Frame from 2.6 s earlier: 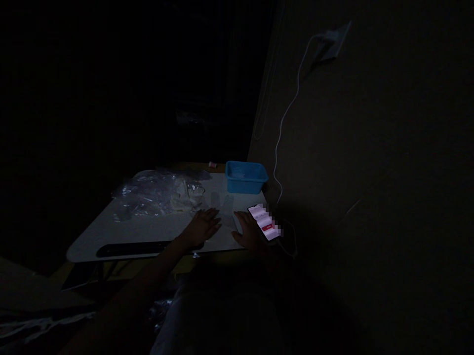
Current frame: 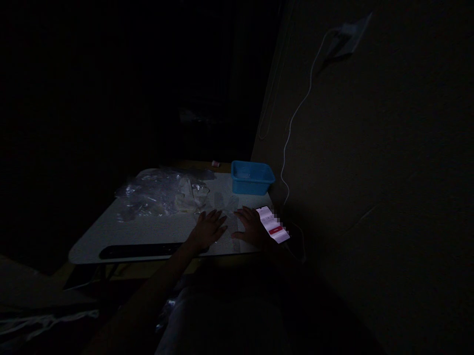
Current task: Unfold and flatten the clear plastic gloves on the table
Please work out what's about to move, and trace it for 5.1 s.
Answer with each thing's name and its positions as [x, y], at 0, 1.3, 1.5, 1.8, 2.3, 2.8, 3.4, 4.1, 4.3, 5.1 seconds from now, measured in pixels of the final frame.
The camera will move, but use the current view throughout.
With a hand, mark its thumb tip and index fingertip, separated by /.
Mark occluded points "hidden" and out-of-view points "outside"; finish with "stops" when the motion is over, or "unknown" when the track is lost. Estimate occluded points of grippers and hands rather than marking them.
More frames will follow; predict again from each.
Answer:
left hand: [225, 228]/[227, 218] [224, 227]/[224, 215] [223, 224]/[225, 213] [201, 210]/[208, 206] [195, 211]/[193, 209] [212, 220]/[212, 214] [222, 230]/[226, 217] [226, 233]/[230, 217] stops
right hand: [231, 235]/[233, 213] [228, 236]/[230, 220] [228, 236]/[230, 221] [233, 235]/[234, 220] [236, 225]/[234, 213] [235, 224]/[231, 213] [234, 225]/[231, 213] [232, 226]/[230, 218] [232, 226]/[229, 217] [230, 222]/[228, 213]

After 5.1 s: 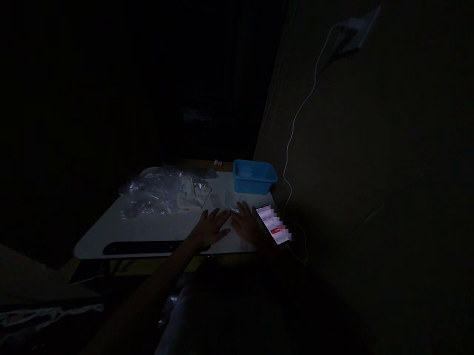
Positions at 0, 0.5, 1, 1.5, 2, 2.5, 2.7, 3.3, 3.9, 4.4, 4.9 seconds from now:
left hand: [229, 231]/[231, 213] [211, 211]/[214, 208] [212, 216]/[216, 209] stops
right hand: [231, 220]/[229, 211] [232, 219]/[230, 211] [232, 219]/[231, 210] [232, 219]/[230, 210] [232, 219]/[231, 210] [230, 219]/[229, 210] [218, 225]/[217, 216] [216, 222]/[217, 213] [220, 220]/[222, 211] [227, 217]/[230, 207] [228, 216]/[231, 206]

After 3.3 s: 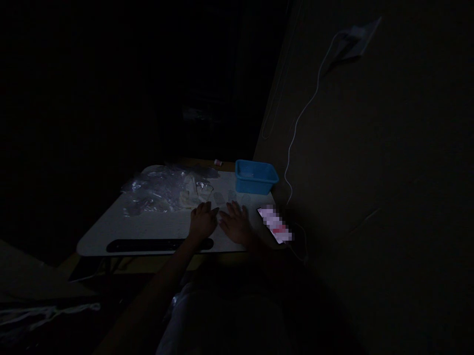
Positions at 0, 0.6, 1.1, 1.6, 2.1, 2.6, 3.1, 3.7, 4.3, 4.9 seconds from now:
left hand: [214, 217]/[218, 209] [214, 217]/[218, 209] [214, 217]/[218, 209] [214, 217]/[218, 209] [214, 217]/[218, 209] [214, 217]/[218, 209] [214, 216]/[219, 209] [215, 211]/[216, 208] [225, 220]/[228, 210] [226, 221]/[229, 211]
right hand: [219, 221]/[220, 213] [223, 219]/[224, 211] [229, 216]/[232, 206] [230, 216]/[233, 205] [228, 217]/[231, 206] [225, 219]/[226, 208] [235, 220]/[234, 214] [245, 217]/[241, 210] [238, 223]/[237, 214] [238, 224]/[233, 217]

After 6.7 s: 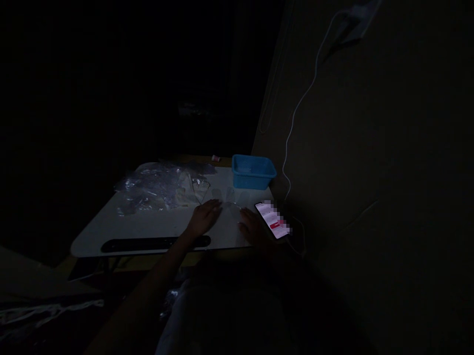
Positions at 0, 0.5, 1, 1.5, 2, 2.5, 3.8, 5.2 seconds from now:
clear plastic glove: [229, 211] [225, 212] [226, 216] [223, 220] [220, 218] [223, 218] stops
left hand: [218, 209]/[222, 203] [204, 206]/[207, 203] [205, 251]/[219, 237] [209, 242]/[218, 237] [206, 235]/[213, 230] [207, 234]/[212, 225] [205, 219]/[205, 211] [202, 222]/[205, 215]
right hand: [240, 224]/[238, 212] [241, 226]/[234, 215] [246, 253]/[240, 232] [242, 239]/[236, 228] [237, 235]/[229, 228] [240, 231]/[233, 228] unknown

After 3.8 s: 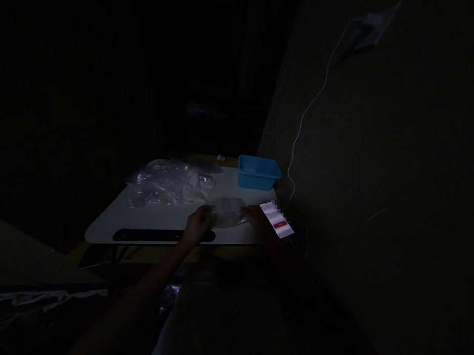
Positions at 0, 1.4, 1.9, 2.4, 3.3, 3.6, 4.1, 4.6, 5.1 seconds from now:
left hand: [211, 215]/[211, 208] [208, 217]/[210, 212] [210, 224]/[206, 227] [210, 226]/[206, 225] [211, 228]/[208, 224] [211, 222]/[212, 211] [213, 211]/[216, 201] [212, 218]/[217, 206] [214, 213]/[215, 205]

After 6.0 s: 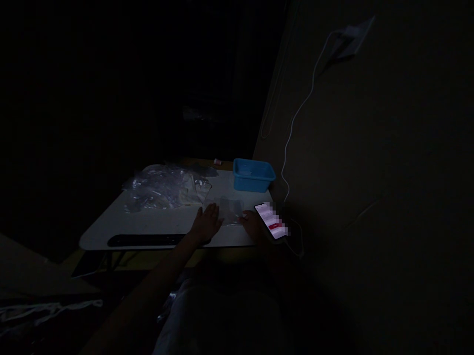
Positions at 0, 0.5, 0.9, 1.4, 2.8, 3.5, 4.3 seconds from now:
right hand: [239, 218]/[241, 212] [216, 220]/[219, 208] [227, 220]/[232, 209] [228, 219]/[234, 208] [231, 213]/[235, 203] stops

